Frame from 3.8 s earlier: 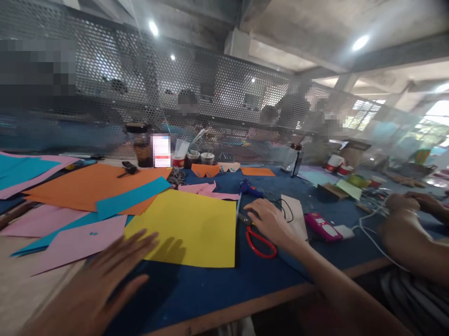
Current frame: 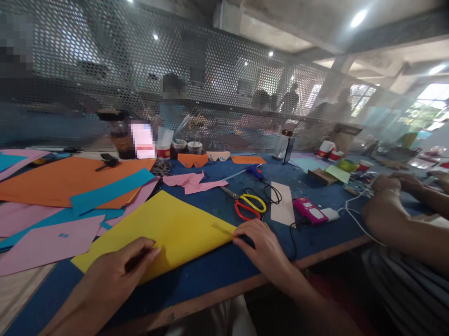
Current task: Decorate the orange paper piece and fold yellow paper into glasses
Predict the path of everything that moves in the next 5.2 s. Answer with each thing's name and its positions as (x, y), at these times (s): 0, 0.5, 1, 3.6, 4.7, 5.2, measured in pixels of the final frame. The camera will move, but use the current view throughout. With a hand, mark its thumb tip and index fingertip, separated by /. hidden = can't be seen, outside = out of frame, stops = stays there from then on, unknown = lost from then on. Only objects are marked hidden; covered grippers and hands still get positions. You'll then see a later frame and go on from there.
yellow paper sheet: (160, 237) (164, 233) stops
left hand: (158, 248)/(153, 255) (161, 234)/(154, 243) unknown
right hand: (236, 239)/(234, 237) (241, 232)/(238, 231) (242, 228)/(240, 232) (243, 224)/(245, 231) stops

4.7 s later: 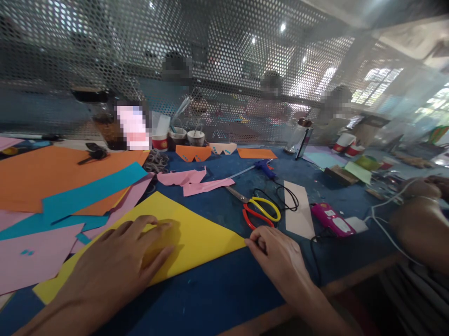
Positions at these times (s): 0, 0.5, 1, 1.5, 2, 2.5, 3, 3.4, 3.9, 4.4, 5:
left hand: (170, 244)/(172, 227) (171, 247)/(173, 228) (169, 248)/(174, 230) (169, 247)/(179, 231) (194, 272)/(212, 248) (192, 268)/(212, 248) (190, 266)/(213, 250) (199, 288)/(219, 257) (200, 289)/(219, 258) (195, 294)/(216, 261) (193, 297)/(215, 263)

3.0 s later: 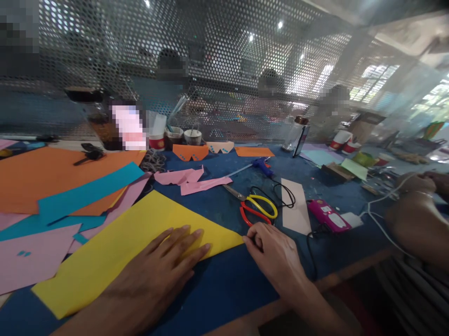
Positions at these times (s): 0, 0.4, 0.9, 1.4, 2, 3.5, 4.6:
left hand: (188, 264)/(211, 248) (197, 285)/(216, 255) (198, 286)/(216, 255) (193, 291)/(213, 258) (191, 294)/(212, 260) stops
right hand: (250, 236)/(252, 242) (251, 236)/(253, 242) (250, 236)/(252, 241) (251, 235)/(252, 242) (252, 236)/(252, 242) (239, 244)/(233, 232) (228, 270)/(205, 260)

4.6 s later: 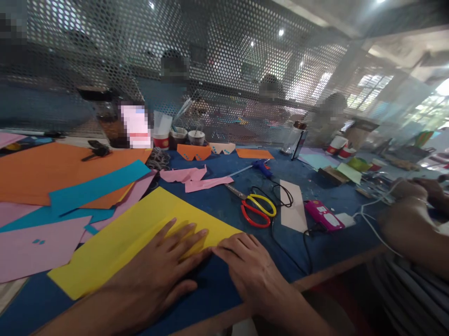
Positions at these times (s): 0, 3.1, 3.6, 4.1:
yellow paper sheet: (156, 238) (150, 242) (152, 242) (144, 241)
right hand: (230, 262)/(209, 251) (251, 249)/(231, 246) (257, 244)/(242, 243) (221, 262)/(213, 244)

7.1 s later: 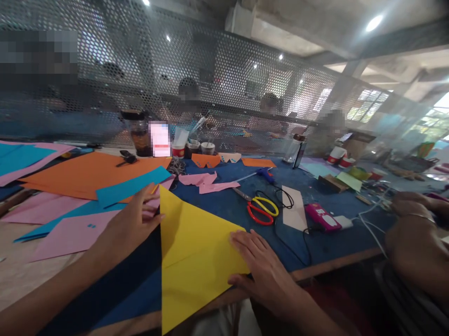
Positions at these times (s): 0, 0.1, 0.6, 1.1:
left hand: (165, 205)/(155, 184) (165, 211)/(160, 191) (170, 313)/(195, 270) (144, 302)/(162, 269)
right hand: (227, 279)/(229, 240) (227, 283)/(229, 243) (239, 311)/(232, 254) (254, 265)/(236, 256)

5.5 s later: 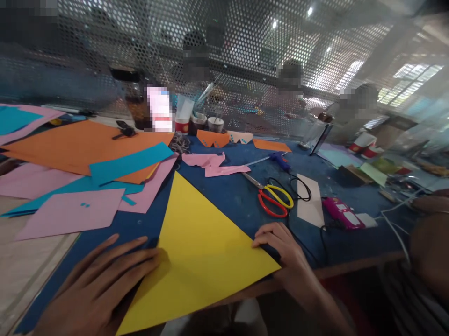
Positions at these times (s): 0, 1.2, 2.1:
yellow paper sheet: (198, 258) (199, 227) (202, 224)
left hand: (136, 295)/(161, 264) (159, 263)/(153, 258) (163, 251)/(156, 257)
right hand: (273, 259)/(254, 248) (253, 240)/(256, 247) (252, 236)/(260, 243)

